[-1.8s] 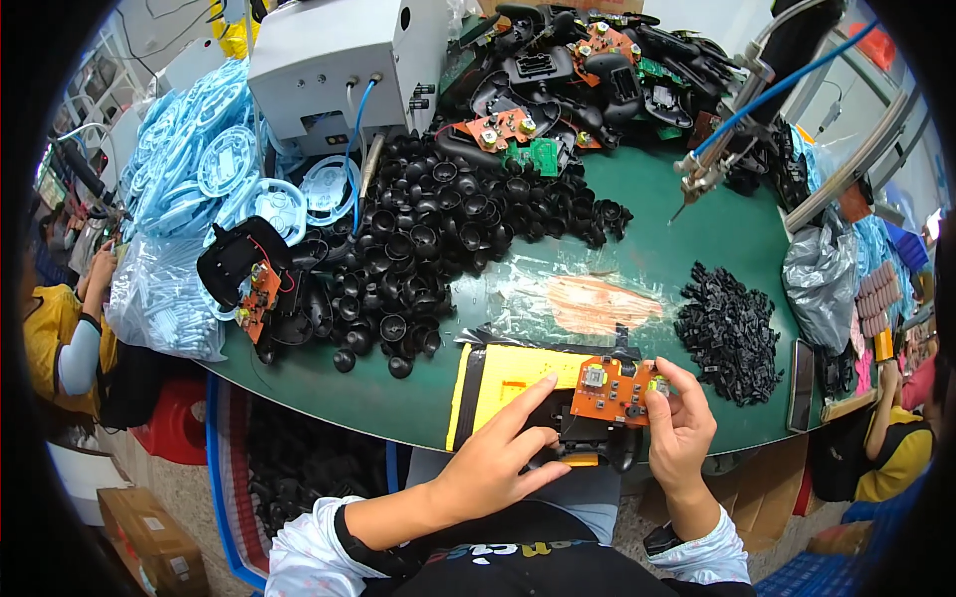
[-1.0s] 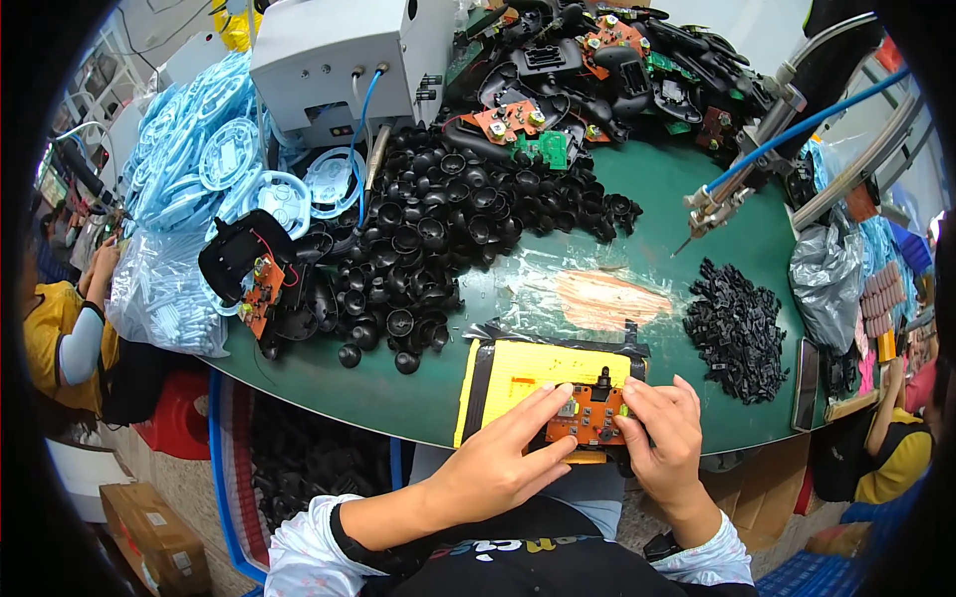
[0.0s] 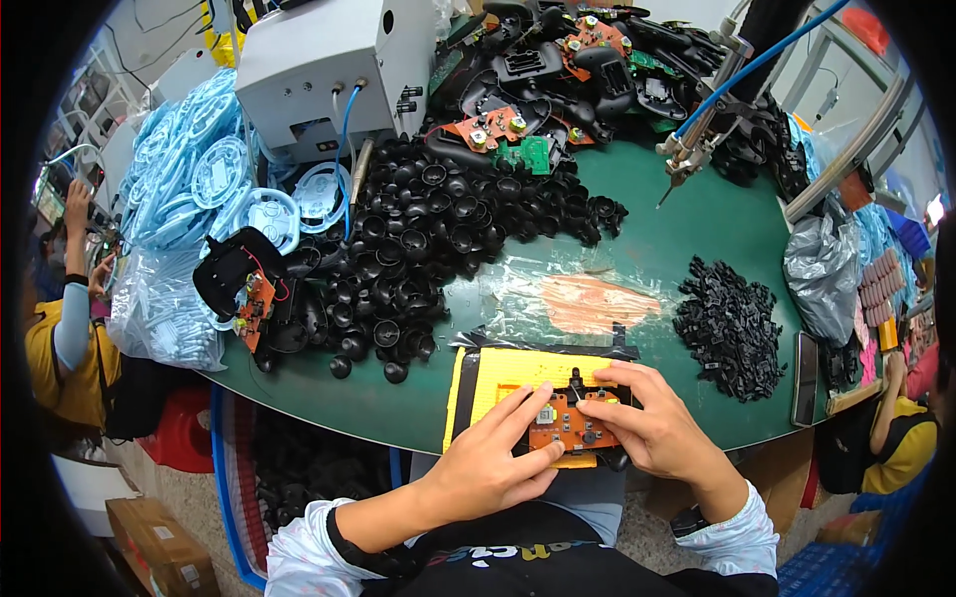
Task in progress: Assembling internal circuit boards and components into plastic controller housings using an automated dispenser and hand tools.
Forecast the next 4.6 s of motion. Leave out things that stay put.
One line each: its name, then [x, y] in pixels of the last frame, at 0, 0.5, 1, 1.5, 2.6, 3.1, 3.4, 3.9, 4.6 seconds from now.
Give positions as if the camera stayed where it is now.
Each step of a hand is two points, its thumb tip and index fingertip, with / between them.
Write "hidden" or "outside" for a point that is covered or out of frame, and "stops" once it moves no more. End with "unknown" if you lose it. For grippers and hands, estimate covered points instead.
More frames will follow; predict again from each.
black joystick cap: hidden hidden hidden [442, 356] [545, 417] [545, 423] [546, 420] [546, 424] [537, 424]
black joystick cap: hidden hidden [542, 362] [622, 367] [608, 412] stops
left hand: [547, 473]/[556, 449] [403, 384]/[404, 371] [399, 346]/[394, 345] [437, 373]/[435, 359] [553, 433]/[539, 411] [550, 436]/[555, 411] [549, 439]/[552, 411] [548, 442]/[553, 413] [544, 465]/[546, 406]
right hand: [607, 428]/[585, 409] [478, 354]/[451, 343] [562, 375]/[558, 365] [631, 384]/[633, 374] [618, 424]/[623, 410] [620, 435]/[614, 419] [622, 424]/[625, 411] [620, 426]/[620, 413] [637, 423]/[636, 403]

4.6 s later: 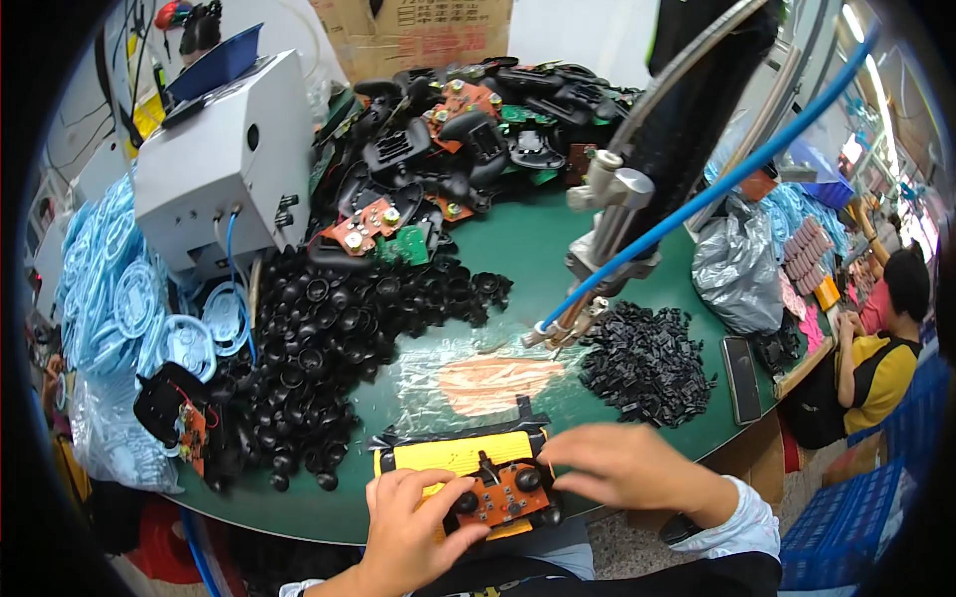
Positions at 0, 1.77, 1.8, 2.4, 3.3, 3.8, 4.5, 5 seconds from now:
black controller back shell: [499, 504] hidden hidden [494, 513] [480, 530] [503, 485] [474, 505] [479, 474]
black controller front shell: hidden [480, 502] [480, 500] [483, 497] [479, 541] [505, 508] [475, 523] [482, 495]
left hand: [485, 536]/[469, 487] [461, 497]/[463, 453] [462, 500]/[461, 455] [472, 531]/[448, 474] [482, 547]/[470, 517] [454, 530]/[438, 488] [465, 542]/[449, 518] [463, 511]/[467, 497]
right hand: [562, 484]/[555, 467] [519, 527]/[505, 472] [522, 525]/[509, 470] [518, 525]/[497, 475] [488, 543]/[478, 523] [496, 536]/[495, 485] [506, 529]/[503, 504] [518, 498]/[513, 488]

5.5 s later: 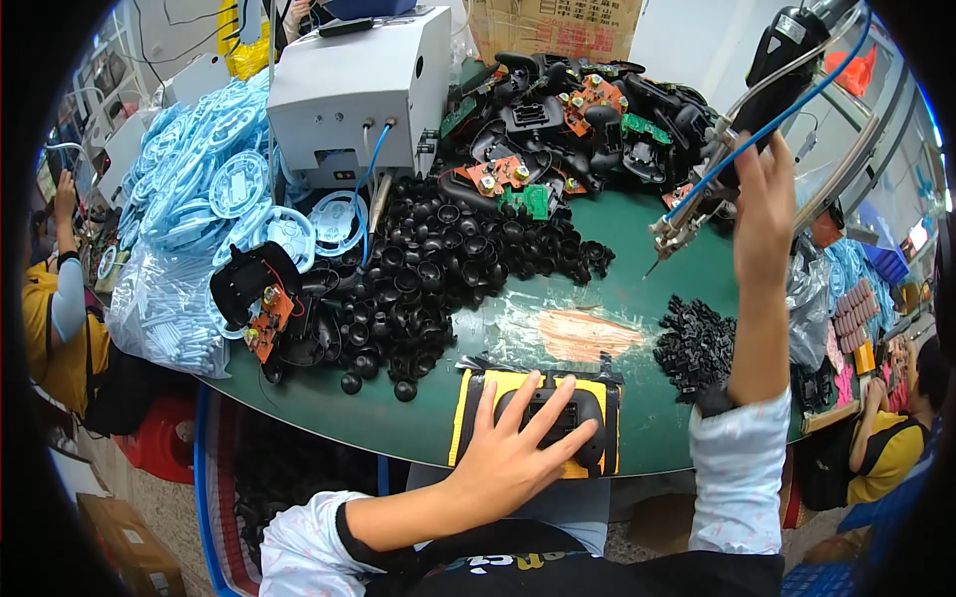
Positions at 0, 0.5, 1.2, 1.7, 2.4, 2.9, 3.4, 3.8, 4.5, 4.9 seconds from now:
electric screwdriver with blue hose: [750, 119] [735, 421] [655, 437] [687, 377] [616, 353] [569, 336] [521, 399] [472, 456] [785, 303] [757, 134]
left hand: [553, 467]/[591, 427] [552, 455]/[594, 425] [559, 454]/[592, 424] [567, 454]/[597, 422] [554, 437]/[533, 382] [558, 431]/[537, 384] [553, 420]/[544, 382] [556, 421]/[549, 383] [527, 468]/[552, 422] [529, 441]/[520, 394]
right hand: [741, 145]/[749, 123] [824, 412]/[820, 410] [758, 459]/[834, 324] [844, 363]/[847, 321] unknown

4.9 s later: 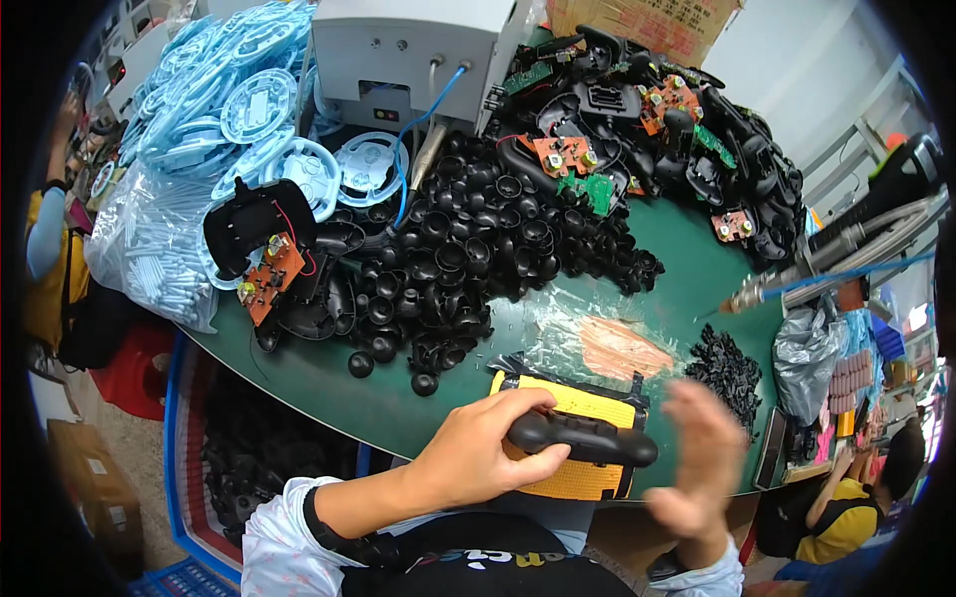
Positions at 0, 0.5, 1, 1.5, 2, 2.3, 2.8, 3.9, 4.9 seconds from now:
black controller back shell: [583, 428] [595, 446] [369, 479] hidden hidden hidden hidden hidden hidden
black controller front shell: [580, 446] [593, 460] [363, 493] hidden hidden hidden hidden hidden hidden
left hand: [561, 458]/[559, 406] [575, 472]/[586, 431] [343, 489]/[356, 437] [358, 500]/[346, 483] [420, 364]/[409, 356] [420, 340]/[410, 334] [432, 351]/[424, 347] [270, 534]/[271, 542] [308, 439]/[277, 415]
right hand: [661, 492]/[717, 403] [592, 471]/[620, 439] [601, 503]/[602, 453] [584, 496]/[576, 476] [607, 440]/[608, 433] [614, 451]/[615, 447] [601, 466]/[603, 454] [620, 438]/[625, 426] [633, 475]/[638, 472]

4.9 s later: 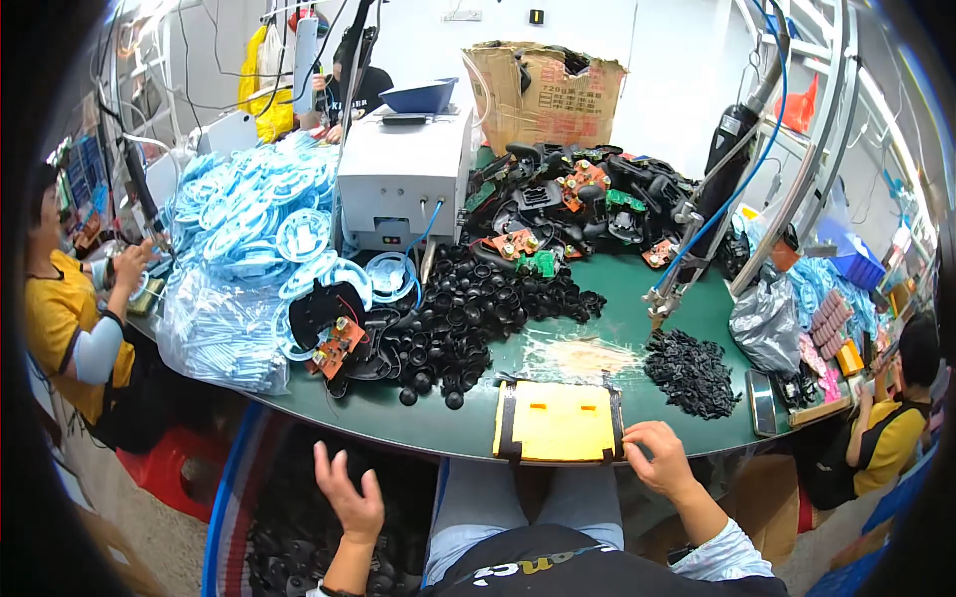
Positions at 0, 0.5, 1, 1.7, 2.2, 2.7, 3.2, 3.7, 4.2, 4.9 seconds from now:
left hand: [367, 476]/[342, 453] [517, 370]/[533, 346] [675, 474]/[696, 438] unknown
right hand: [630, 446]/[632, 441] [659, 437]/[661, 434] [662, 436]/[664, 432] [662, 435]/[664, 430] [660, 431]/[661, 425] [662, 424]/[662, 421] [662, 418]/[662, 414] [656, 423]/[658, 418] [632, 449]/[631, 437] [686, 411]/[668, 408]

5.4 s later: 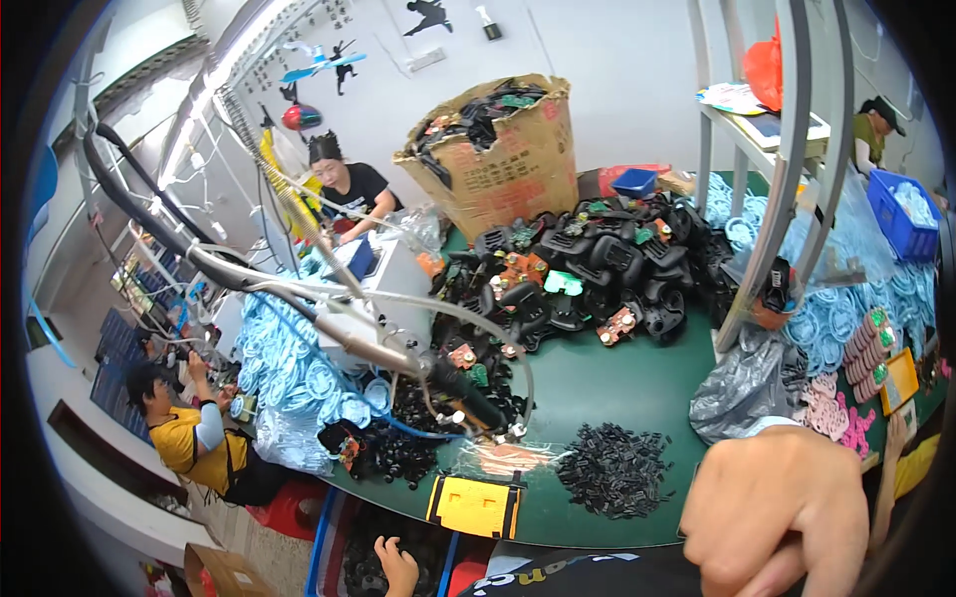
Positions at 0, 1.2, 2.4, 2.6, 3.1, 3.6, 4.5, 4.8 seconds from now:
heap of controller shells with circuit boards: [560, 276] [560, 276] [561, 305] [549, 305] [539, 329] [551, 324] [545, 333] [548, 333]
left hand: [406, 552]/[393, 539] [558, 484]/[555, 438] [553, 490]/[552, 441] [551, 490]/[552, 448] [565, 492]/[558, 459] [560, 479]/[556, 446] [551, 469]/[540, 459] [543, 471]/[529, 464]

